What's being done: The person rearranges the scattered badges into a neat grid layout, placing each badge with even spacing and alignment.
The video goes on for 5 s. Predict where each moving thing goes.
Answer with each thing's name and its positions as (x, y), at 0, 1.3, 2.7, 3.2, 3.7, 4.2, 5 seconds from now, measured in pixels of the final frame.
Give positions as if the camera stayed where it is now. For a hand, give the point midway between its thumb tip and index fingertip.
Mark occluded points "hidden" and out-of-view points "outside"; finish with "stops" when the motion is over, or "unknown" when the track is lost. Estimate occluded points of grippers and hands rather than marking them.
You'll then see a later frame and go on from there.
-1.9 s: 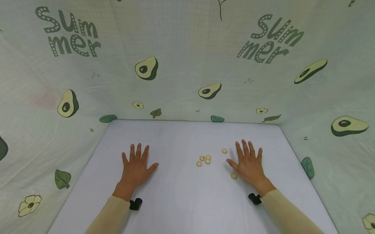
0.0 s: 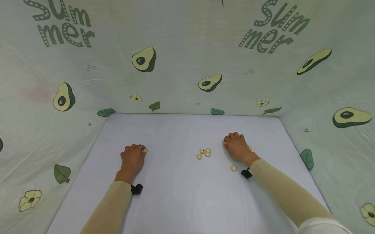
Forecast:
round cream badge: (224, 143) (225, 144) (218, 127) (216, 128) stops
right hand: (227, 143) (228, 146) (222, 127) (219, 128) (219, 128) (219, 128) (228, 140)

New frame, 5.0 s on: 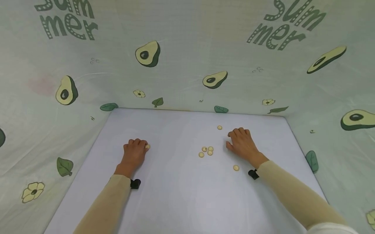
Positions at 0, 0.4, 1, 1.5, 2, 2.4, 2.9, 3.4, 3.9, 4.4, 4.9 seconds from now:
round cream badge: (236, 168) (236, 168) (236, 167) (235, 166) (234, 165) (232, 163) (228, 155) (223, 135) (219, 127) (209, 126) (208, 126)
right hand: (232, 139) (241, 151) (241, 168) (239, 167) (238, 167) (235, 165) (231, 156) (226, 136) (222, 128) (211, 127) (210, 127)

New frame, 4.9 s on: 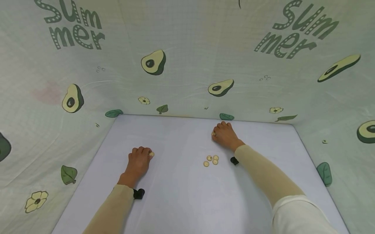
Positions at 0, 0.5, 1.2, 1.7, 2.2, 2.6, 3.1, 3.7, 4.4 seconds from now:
round cream badge: (215, 162) (215, 162) (215, 162) (215, 162) (215, 162) (215, 162) (216, 164) (216, 164) (217, 150)
right hand: (216, 134) (216, 134) (219, 133) (223, 143) (223, 154) (220, 161) (218, 164) (218, 166) (220, 152)

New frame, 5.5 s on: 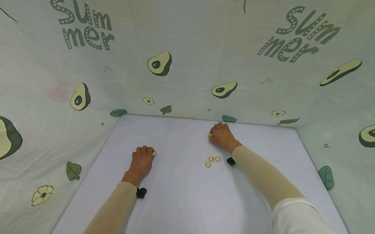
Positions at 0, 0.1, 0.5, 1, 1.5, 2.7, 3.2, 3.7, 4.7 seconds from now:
round cream badge: (210, 135) (208, 135) (202, 134) stops
right hand: (212, 135) (210, 135) (203, 135) (202, 135) (203, 133) (224, 152) (222, 158) (222, 160) (223, 161)

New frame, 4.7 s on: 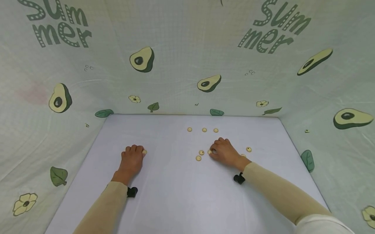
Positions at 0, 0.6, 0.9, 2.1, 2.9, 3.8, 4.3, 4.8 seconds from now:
round cream badge: (210, 151) (215, 144) (218, 139) stops
right hand: (212, 154) (218, 146) (222, 141) (221, 139) (221, 138) (205, 152) stops

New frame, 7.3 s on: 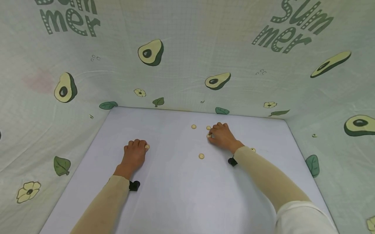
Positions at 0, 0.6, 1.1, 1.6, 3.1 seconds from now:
right hand: (211, 137) (211, 137) (210, 141) (204, 154) (204, 158)

